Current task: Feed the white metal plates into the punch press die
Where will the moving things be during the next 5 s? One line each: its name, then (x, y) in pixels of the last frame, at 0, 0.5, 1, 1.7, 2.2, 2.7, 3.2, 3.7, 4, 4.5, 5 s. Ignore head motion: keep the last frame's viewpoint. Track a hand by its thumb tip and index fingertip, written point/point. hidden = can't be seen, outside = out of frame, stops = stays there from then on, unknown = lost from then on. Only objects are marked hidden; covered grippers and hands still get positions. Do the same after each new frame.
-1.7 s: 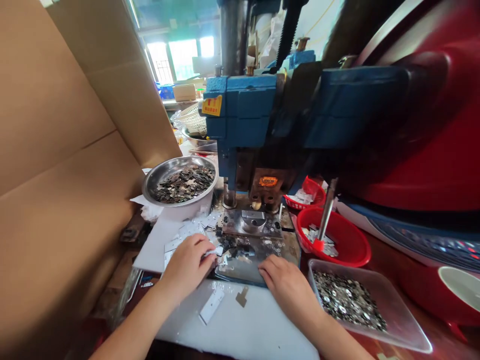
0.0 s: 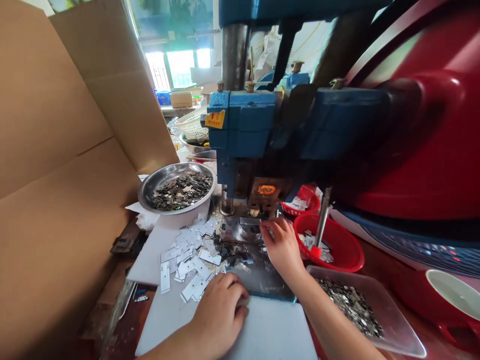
white metal plate: (250, 222) (250, 222) (250, 222) (250, 222) (250, 222) (250, 222) (250, 222) (252, 222) (282, 213) hidden hidden
white metal plate: (212, 314) (212, 314) (212, 314) (212, 314) (212, 314) (212, 314) (212, 314) (217, 307) (217, 306) (216, 300) (229, 278)
T-shaped metal tab: (242, 306) (243, 304) (246, 263) (249, 219) (249, 219) (250, 219) hidden hidden hidden hidden hidden
left hand: (243, 305)/(247, 299) (240, 297)/(241, 296) (237, 298)/(243, 299) (246, 216)/(248, 217) (245, 218)/(247, 216) (246, 218)/(248, 215) (219, 235)/(223, 235) (214, 322)/(224, 294) (215, 315)/(222, 296) (217, 307)/(224, 293) (224, 266)/(228, 266)
right hand: (264, 226)/(259, 227) (253, 229)/(249, 222) (253, 286)/(244, 282) (266, 225)/(252, 218) (261, 228)/(249, 220) (264, 228)/(250, 221) (328, 257)/(309, 251) (265, 224)/(263, 222) (292, 218)/(290, 223) (249, 249)/(245, 251) (261, 229)/(255, 231)

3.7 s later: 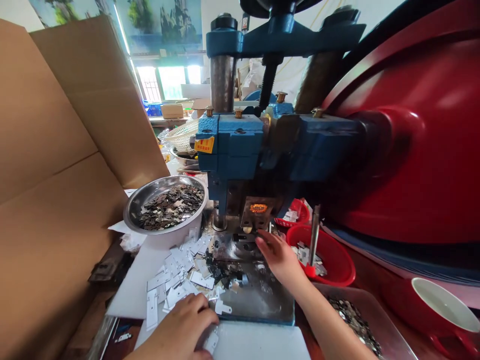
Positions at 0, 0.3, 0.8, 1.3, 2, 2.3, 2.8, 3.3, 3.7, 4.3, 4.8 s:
white metal plate: (246, 238) (275, 227) hidden hidden hidden hidden hidden hidden hidden hidden hidden
white metal plate: (211, 340) (211, 338) (210, 332) (223, 305) (234, 269) (239, 278) (245, 241) (245, 234) (244, 239) stops
left hand: outside/(219, 324) (209, 352)/(216, 327) (212, 342)/(219, 323) (218, 292)/(223, 290) (231, 278)/(232, 258) (231, 283)/(231, 269) (240, 240)/(241, 239) (241, 236)/(244, 227) (219, 301)/(222, 299) (216, 307)/(224, 301) (217, 306)/(222, 304)
right hand: (259, 240)/(257, 237) (285, 233)/(283, 238) (244, 268)/(240, 271) (255, 247)/(249, 248) (246, 264)/(240, 256) (255, 285)/(244, 283) (252, 242)/(249, 242) (251, 234)/(248, 230) (266, 262)/(261, 263) (268, 295)/(261, 290) (264, 299)/(260, 301)

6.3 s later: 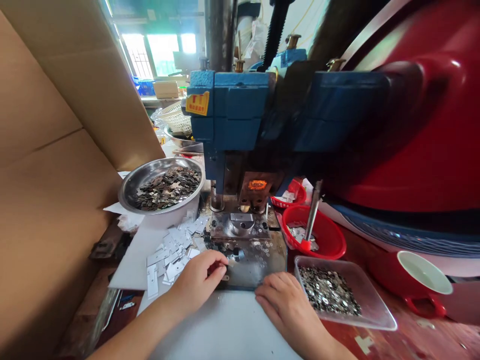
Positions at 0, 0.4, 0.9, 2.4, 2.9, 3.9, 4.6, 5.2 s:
left hand: (222, 267)/(229, 265) (225, 235)/(227, 231) (228, 217)/(230, 214) (234, 214)/(238, 211) (235, 212)/(237, 207) (238, 230)/(238, 215) (187, 278)/(193, 267) (198, 272)/(201, 260)
right hand: (260, 296)/(258, 301) (250, 216)/(248, 219) (243, 224)/(240, 218) (245, 226)/(242, 219) (252, 223)/(246, 215) (304, 246)/(293, 247) (284, 228)/(277, 224) (304, 228)/(306, 221)

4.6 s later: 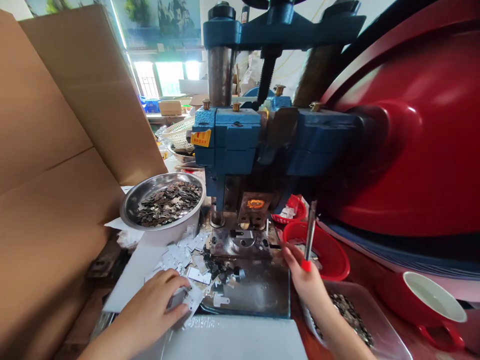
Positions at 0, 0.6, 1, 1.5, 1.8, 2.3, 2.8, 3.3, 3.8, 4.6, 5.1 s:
left hand: (185, 301)/(192, 289) (196, 294)/(201, 281) (198, 296)/(199, 292) (235, 280)/(237, 266) (234, 285)/(235, 271) (229, 292)/(236, 275) (226, 290)/(232, 276) (224, 288)/(232, 276) stops
right hand: (284, 247)/(277, 242) (304, 247)/(306, 239) (248, 268)/(242, 270) (251, 268)/(247, 271) (288, 302)/(283, 309) (260, 285)/(251, 285) (246, 264)/(239, 261) (251, 262)/(245, 263) (255, 267)/(246, 264) (255, 265)/(249, 264) (257, 263)/(251, 264)

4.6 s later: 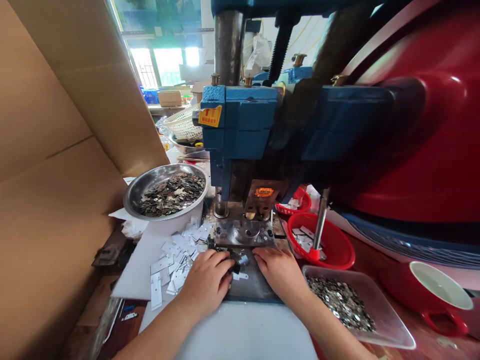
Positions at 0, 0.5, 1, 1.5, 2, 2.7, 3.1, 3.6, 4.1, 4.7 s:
white metal plate: hidden hidden hidden hidden hidden (240, 254) (248, 260) (248, 227) (248, 221) (245, 224)
left hand: (229, 274)/(237, 263) (230, 274)/(237, 263) (227, 271)/(235, 264) (227, 269)/(232, 265) (202, 231)/(199, 228) (244, 258)/(238, 261) (244, 269)/(246, 249) (242, 225)/(242, 224) (242, 220)/(246, 211) (239, 270)/(241, 266)
right hand: (260, 254)/(254, 253) (263, 252)/(257, 253) (259, 232)/(247, 224) (260, 245)/(249, 237) (260, 290)/(250, 282) (247, 258)/(234, 276) (257, 256)/(256, 247) (255, 226)/(254, 226) (252, 220)/(248, 217) (277, 253)/(270, 252)

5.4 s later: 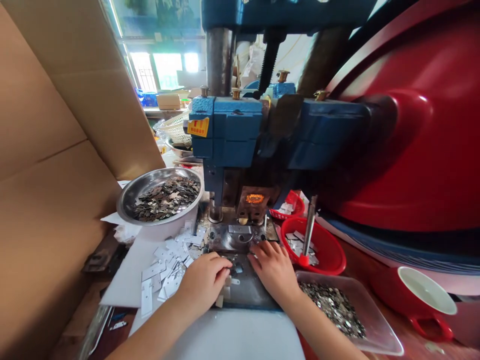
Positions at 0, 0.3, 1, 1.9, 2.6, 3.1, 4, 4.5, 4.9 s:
left hand: (226, 267)/(233, 267) (225, 263)/(233, 260) (222, 237)/(225, 236) (232, 224)/(234, 222) (234, 224)/(238, 223) (236, 224)/(240, 223) (226, 229)/(228, 225) (235, 241)/(231, 225) (226, 236)/(224, 222)
right hand: (252, 252)/(251, 251) (254, 253)/(253, 255) (240, 235)/(239, 229) (246, 237)/(242, 229) (244, 239)/(242, 229) (244, 238)/(242, 229) (281, 251)/(272, 247) (319, 263)/(298, 258) (312, 261)/(295, 257)

